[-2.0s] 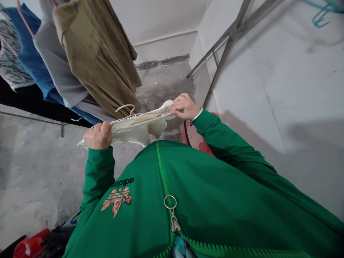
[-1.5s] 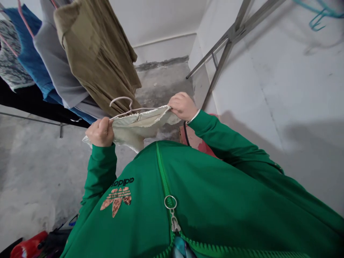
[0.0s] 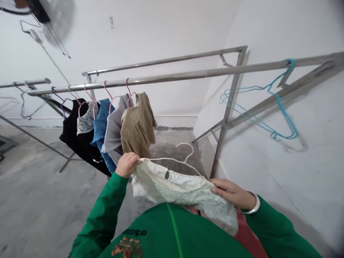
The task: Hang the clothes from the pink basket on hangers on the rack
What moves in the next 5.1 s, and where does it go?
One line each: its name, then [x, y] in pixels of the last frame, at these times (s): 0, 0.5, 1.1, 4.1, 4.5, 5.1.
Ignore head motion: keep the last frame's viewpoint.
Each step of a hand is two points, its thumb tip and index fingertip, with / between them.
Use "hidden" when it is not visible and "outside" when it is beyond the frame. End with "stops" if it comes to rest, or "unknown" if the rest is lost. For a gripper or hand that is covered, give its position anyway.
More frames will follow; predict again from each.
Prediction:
cream lace top: [180, 190] [200, 176] [157, 134] [158, 125] stops
pale pink hanger: [184, 162] [203, 130] [152, 90] [157, 94] [157, 94] hidden
white ribbed top: hidden hidden hidden [220, 178] [187, 178] [169, 176]
left hand: [139, 160]/[138, 161] [145, 175]/[147, 170] [139, 192]/[141, 189] [206, 191]/[204, 160] [175, 178]/[174, 170] [163, 149]/[163, 152]
right hand: [210, 190]/[210, 195] [227, 162]/[225, 163] [160, 112]/[162, 116] unknown

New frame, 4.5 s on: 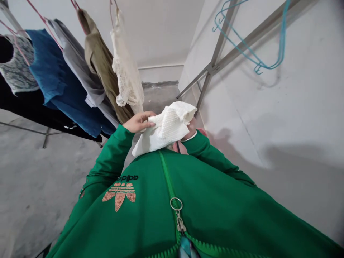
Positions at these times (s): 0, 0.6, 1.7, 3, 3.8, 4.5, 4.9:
white ribbed top: [167, 125] [149, 126] [138, 130] [180, 140] [170, 131] [156, 125] [162, 131]
left hand: [155, 126]/[155, 121] [138, 98]/[140, 103] [127, 107]/[125, 110] [154, 152]/[154, 139] [168, 114]/[166, 124] [143, 101]/[141, 112] [135, 108]/[132, 114]

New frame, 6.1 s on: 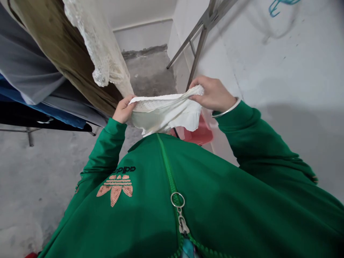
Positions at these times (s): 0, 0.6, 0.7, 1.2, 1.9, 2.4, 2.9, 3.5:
white ribbed top: [167, 113] [150, 120] [149, 121] [152, 117] [139, 119] [131, 125] [144, 122] [169, 117]
left hand: [138, 101]/[138, 102] [129, 97]/[130, 103] [130, 97]/[131, 101] [123, 99]/[125, 101] [134, 103]/[135, 110] [126, 105]/[121, 118] [105, 106]/[110, 111] [134, 114]/[133, 109]
right hand: [190, 98]/[189, 92] [186, 132]/[172, 134] [182, 135]/[172, 138] [184, 117]/[184, 118] [165, 125]/[165, 117] [140, 118]/[138, 116] [172, 113]/[169, 114] [196, 105]/[195, 99]

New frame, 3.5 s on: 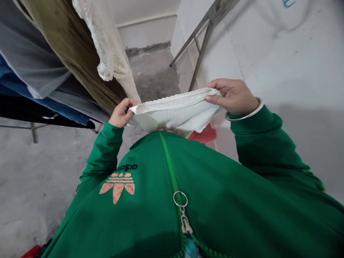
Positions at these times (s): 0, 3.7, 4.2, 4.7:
white ribbed top: [175, 113] [155, 112] [153, 115] [150, 109]
blue hanger: hidden outside outside [200, 40]
left hand: [138, 110]/[136, 106] [155, 100]/[152, 101] [152, 103]/[149, 103] [149, 93]/[145, 95]
right hand: [203, 100]/[202, 95] outside outside [221, 80]/[217, 78]

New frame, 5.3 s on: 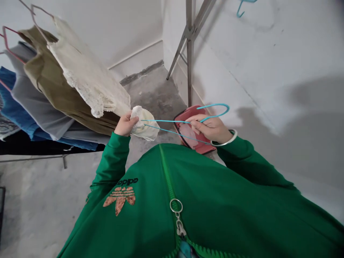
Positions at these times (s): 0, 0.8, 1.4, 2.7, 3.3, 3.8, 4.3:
white ribbed top: [144, 124] [148, 130] [142, 130] [155, 123] [168, 124] [160, 124] [186, 114]
blue hanger: [185, 125] [162, 112] [156, 111] [146, 110] [159, 108] [161, 109] [182, 76]
left hand: [140, 116]/[141, 112] [137, 120]/[139, 118] [127, 121]/[127, 121] [128, 121]/[127, 118] [134, 123]/[136, 123] [131, 118]/[132, 119] [133, 125]/[133, 119]
right hand: [191, 123]/[186, 125] [171, 108]/[174, 97] [163, 132]/[159, 129] [178, 111]/[175, 111] [194, 103]/[193, 108] [189, 118]/[192, 118] [217, 92]/[216, 96]

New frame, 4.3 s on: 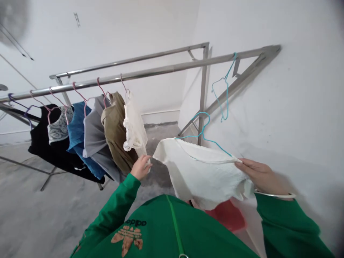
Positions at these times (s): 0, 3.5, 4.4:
white ribbed top: [202, 172] [159, 122] [159, 122]
blue hanger: [203, 141] hidden [162, 100]
white garment with navy trim: hidden [221, 186] [155, 162]
left hand: [151, 164]/[152, 159] [189, 196]/[190, 185] [148, 157]/[148, 157]
right hand: [233, 163]/[231, 165] [227, 181]/[217, 181] [183, 167]/[176, 153]

